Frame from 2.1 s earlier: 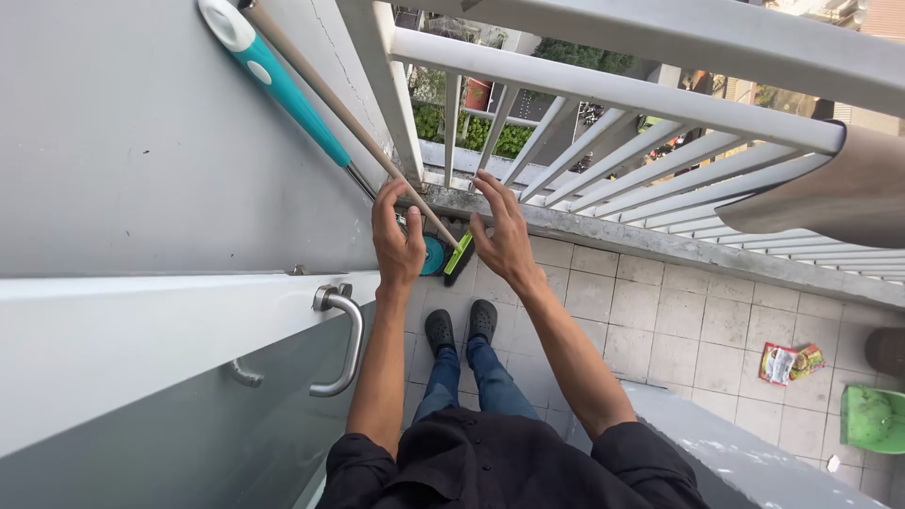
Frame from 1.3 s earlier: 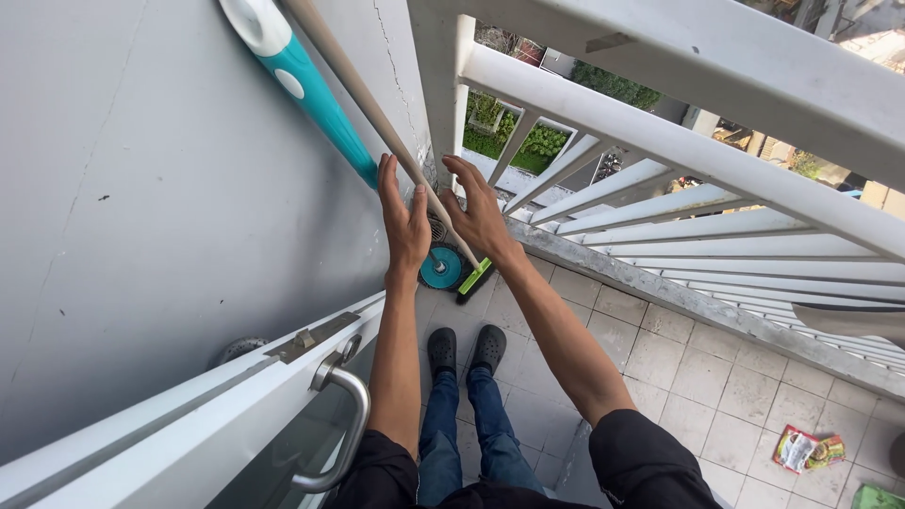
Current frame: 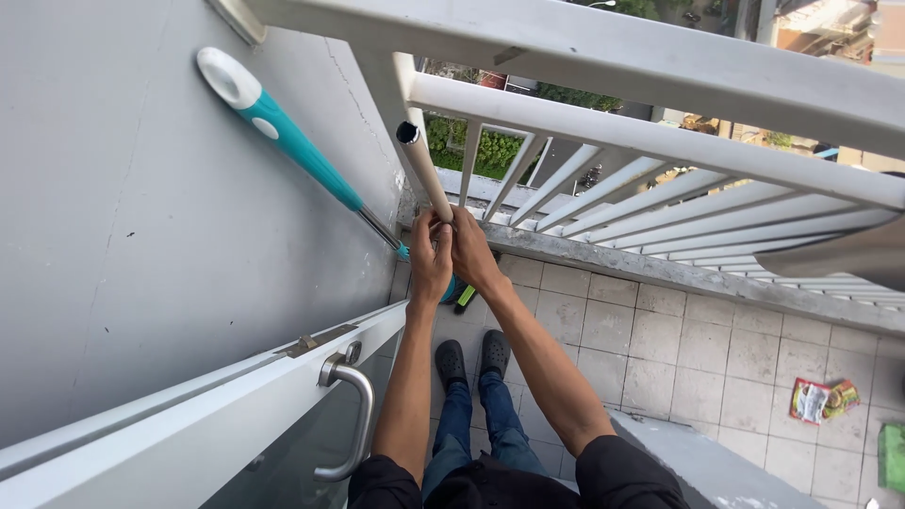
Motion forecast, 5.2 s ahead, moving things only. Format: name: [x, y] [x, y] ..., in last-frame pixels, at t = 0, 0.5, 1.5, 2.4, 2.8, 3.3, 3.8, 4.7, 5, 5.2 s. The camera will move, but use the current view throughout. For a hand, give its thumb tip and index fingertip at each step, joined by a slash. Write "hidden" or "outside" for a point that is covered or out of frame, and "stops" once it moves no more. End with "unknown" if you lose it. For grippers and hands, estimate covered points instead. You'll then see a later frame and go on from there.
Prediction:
broom with green brush head: [445, 219] [510, 245] [734, 328] outside outside outside outside outside outside outside
left hand: [447, 225]/[441, 206] [533, 264]/[535, 244] [836, 393]/[865, 379] outside outside outside outside outside outside outside
right hand: [442, 228]/[443, 210] [521, 260]/[525, 243] [802, 379]/[818, 365] outside outside outside outside outside outside outside

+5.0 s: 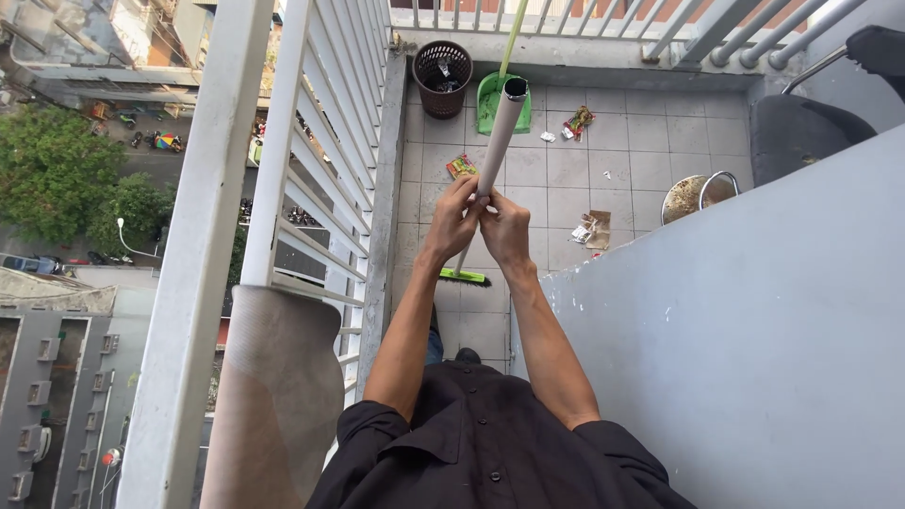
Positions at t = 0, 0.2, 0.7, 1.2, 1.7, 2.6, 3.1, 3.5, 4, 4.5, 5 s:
broom with green brush head: [482, 195] [485, 166] [474, 123] [453, 100] [451, 68] [449, 23] [449, 16] [468, 24] [502, 18] [516, 8] [500, 2]
red and white food wrapper: [473, 196] [473, 196] [473, 196] [473, 196] [473, 196] [473, 196] [473, 196] [473, 196] [473, 196] [489, 93] [482, 91]
crumpled yellow wrapper: [461, 168] [461, 168] [461, 168] [461, 168] [461, 168] [461, 168] [461, 168] [461, 168] [461, 168] [469, 90] hidden
left hand: [485, 199]/[489, 179] [489, 167]/[494, 150] [474, 123]/[482, 106] [458, 102]/[467, 84] [454, 90]/[462, 78] [451, 52]/[460, 32] [456, 42]/[458, 20] [476, 50]/[472, 47] [508, 46]/[503, 43] [521, 36]/[516, 33] [504, 32]/[500, 30]
right hand: [478, 202]/[481, 178] [481, 172]/[485, 150] [471, 131]/[474, 109] [472, 96]/[472, 78] [453, 28]/outside outside outside outside outside outside outside

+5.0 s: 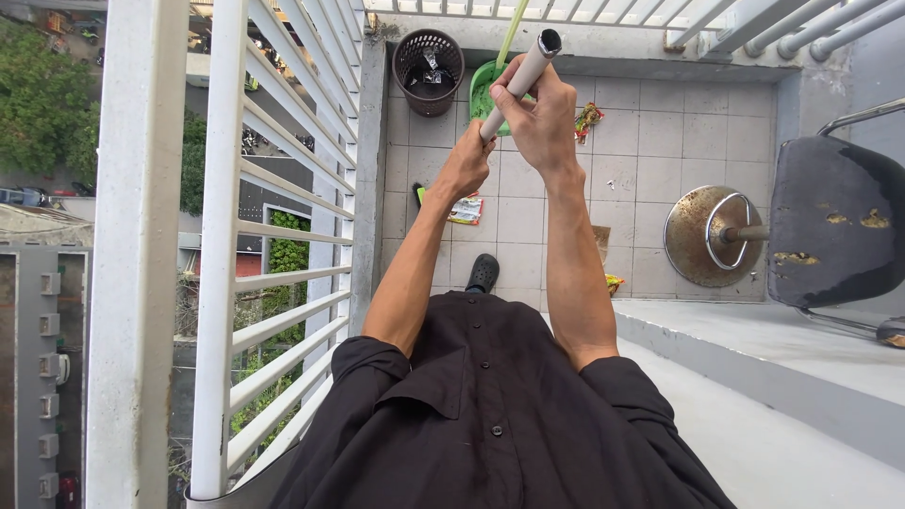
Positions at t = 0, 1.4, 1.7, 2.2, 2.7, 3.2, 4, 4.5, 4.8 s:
broom with green brush head: [488, 131] [493, 110] [490, 120] [464, 143] [443, 165] [445, 141] [518, 86] [565, 50] [568, 49]
red and white food wrapper: [465, 211] [477, 213] [479, 215] [465, 223] [473, 210] [473, 210] [473, 210] [485, 202] [494, 196]
crumpled yellow wrapper: hidden [450, 171] [449, 173] [470, 196] [466, 178] [466, 178] [466, 178] [486, 146] [493, 141]
left hand: [494, 140]/[490, 135] [500, 117]/[494, 113] [498, 126]/[491, 119] [473, 149]/[469, 143] [454, 168]/[449, 163] [457, 150]/[450, 144] [516, 101]/[508, 96] [556, 68]/[547, 63] [559, 66]/[549, 60]
right hand: [497, 85]/[504, 78] [496, 54]/[498, 55] [501, 59]/[498, 59] [471, 87]/[470, 76] [452, 117]/[457, 108] [448, 92]/[449, 80] [541, 27]/[544, 12] outside outside

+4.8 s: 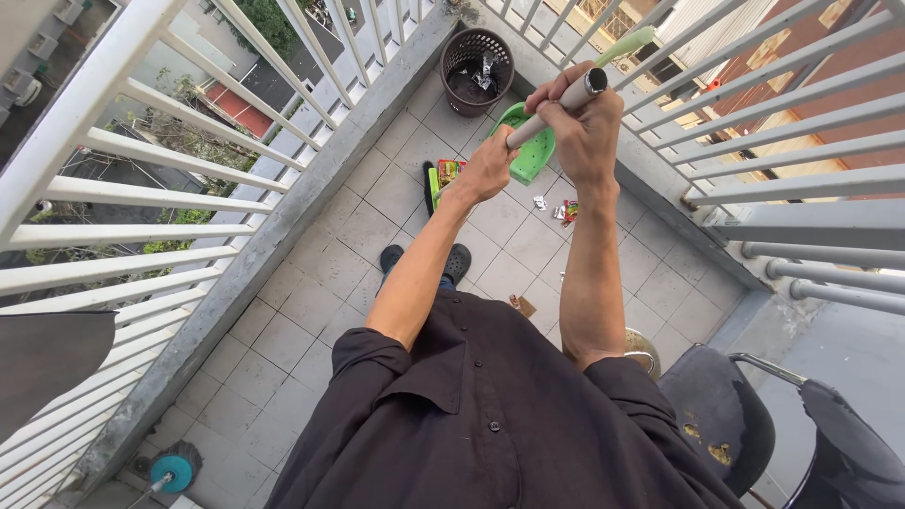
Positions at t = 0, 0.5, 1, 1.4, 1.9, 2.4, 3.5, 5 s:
broom with green brush head: [513, 141] [497, 138] [464, 130] [453, 130] [475, 146] [513, 158] [570, 167] [601, 166]
red and white food wrapper: [442, 216] [453, 217] [447, 212] [447, 212] [447, 212] [447, 212] [468, 212] hidden
crumpled yellow wrapper: [450, 171] [443, 165] [454, 184] [454, 184] [454, 184] [454, 184] [510, 193] [565, 210]
left hand: [517, 150]/[513, 139] [498, 147]/[496, 141] [466, 143]/[465, 133] [461, 144]/[460, 131] [485, 149]/[478, 152] [519, 158]/[517, 159] [573, 161]/[571, 153] [598, 161]/[598, 161]
right hand: [549, 105]/[553, 95] [531, 101]/[539, 93] [493, 99]/[501, 94] [481, 81]/[484, 78] [512, 91]/[518, 123] [558, 108]/[562, 140] [629, 114]/[628, 139] [707, 102]/[662, 133]

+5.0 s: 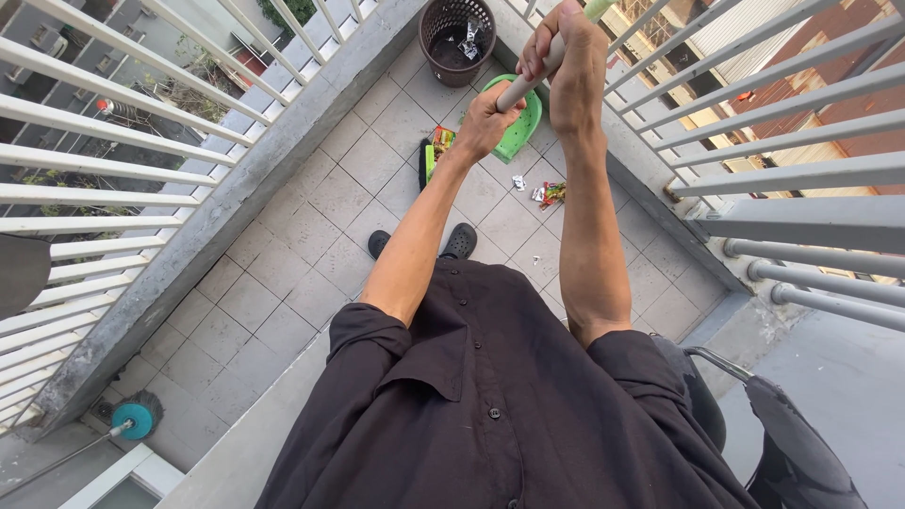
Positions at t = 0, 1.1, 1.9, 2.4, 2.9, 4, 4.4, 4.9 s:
broom with green brush head: [503, 103] [469, 83] [471, 94] [480, 103] [499, 108] [518, 103] [526, 101] [546, 87]
red and white food wrapper: hidden [436, 168] [436, 168] [436, 168] [444, 178] [442, 167] [453, 170] [474, 161]
crumpled yellow wrapper: [443, 139] [411, 97] [411, 97] [411, 97] [422, 107] [450, 125] [470, 134] [514, 125]
left hand: [518, 107]/[518, 107] [482, 96]/[482, 97] [484, 109]/[488, 108] [493, 117]/[496, 117] [512, 121]/[512, 121] [532, 106]/[528, 104] [531, 107]/[529, 103] [557, 85]/[548, 91]
right hand: [580, 11]/[544, 55] [543, 3]/[508, 44] [542, 32]/[504, 67] [549, 46]/[513, 79] [573, 41]/[537, 78] [603, 10]/[571, 56] outside/[579, 49] outside/[596, 35]

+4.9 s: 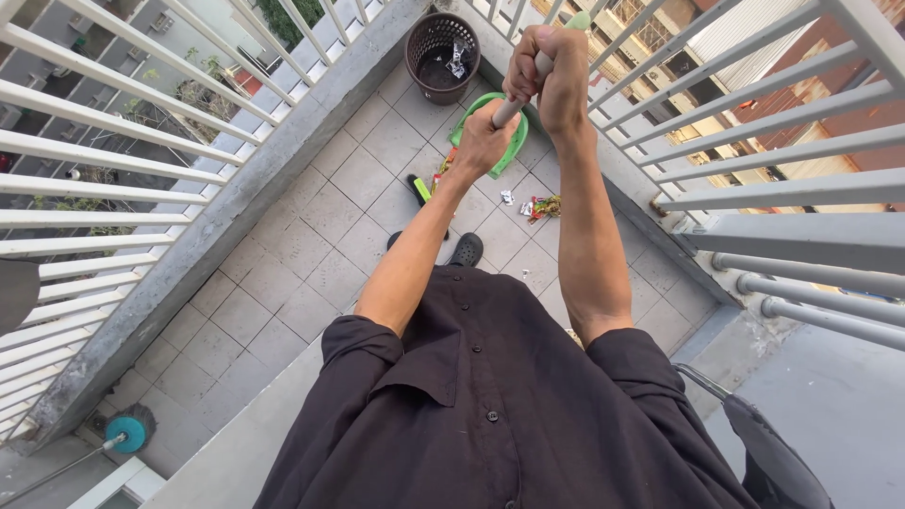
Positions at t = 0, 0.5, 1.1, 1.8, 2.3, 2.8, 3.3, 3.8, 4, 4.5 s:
broom with green brush head: [499, 119] [515, 105] [522, 93] [512, 97] [501, 96] [487, 103] [498, 99] [516, 91] [522, 92] [528, 72]
red and white food wrapper: [441, 185] [471, 192] [485, 174] [486, 169] [477, 171] [477, 171] [477, 171] [490, 171] [495, 172] [493, 159]
crumpled yellow wrapper: [445, 165] [463, 151] [476, 128] hidden hidden hidden hidden hidden hidden [478, 115]
left hand: [517, 114]/[509, 119] [534, 101]/[524, 110] [544, 87]/[544, 88] [535, 91]/[530, 99] [523, 89]/[514, 101] [506, 97]/[499, 109] [515, 92]/[511, 101] [534, 83]/[526, 96] [540, 83]/[534, 93] [546, 68]/[536, 82]
right hand: [549, 32]/[535, 75] [585, 8]/[550, 60] outside/[553, 51] [565, 5]/[538, 64] outside/[533, 52] outside/[520, 53] outside/[531, 53] outside/[549, 49] outside/[561, 49] outside/[564, 34]

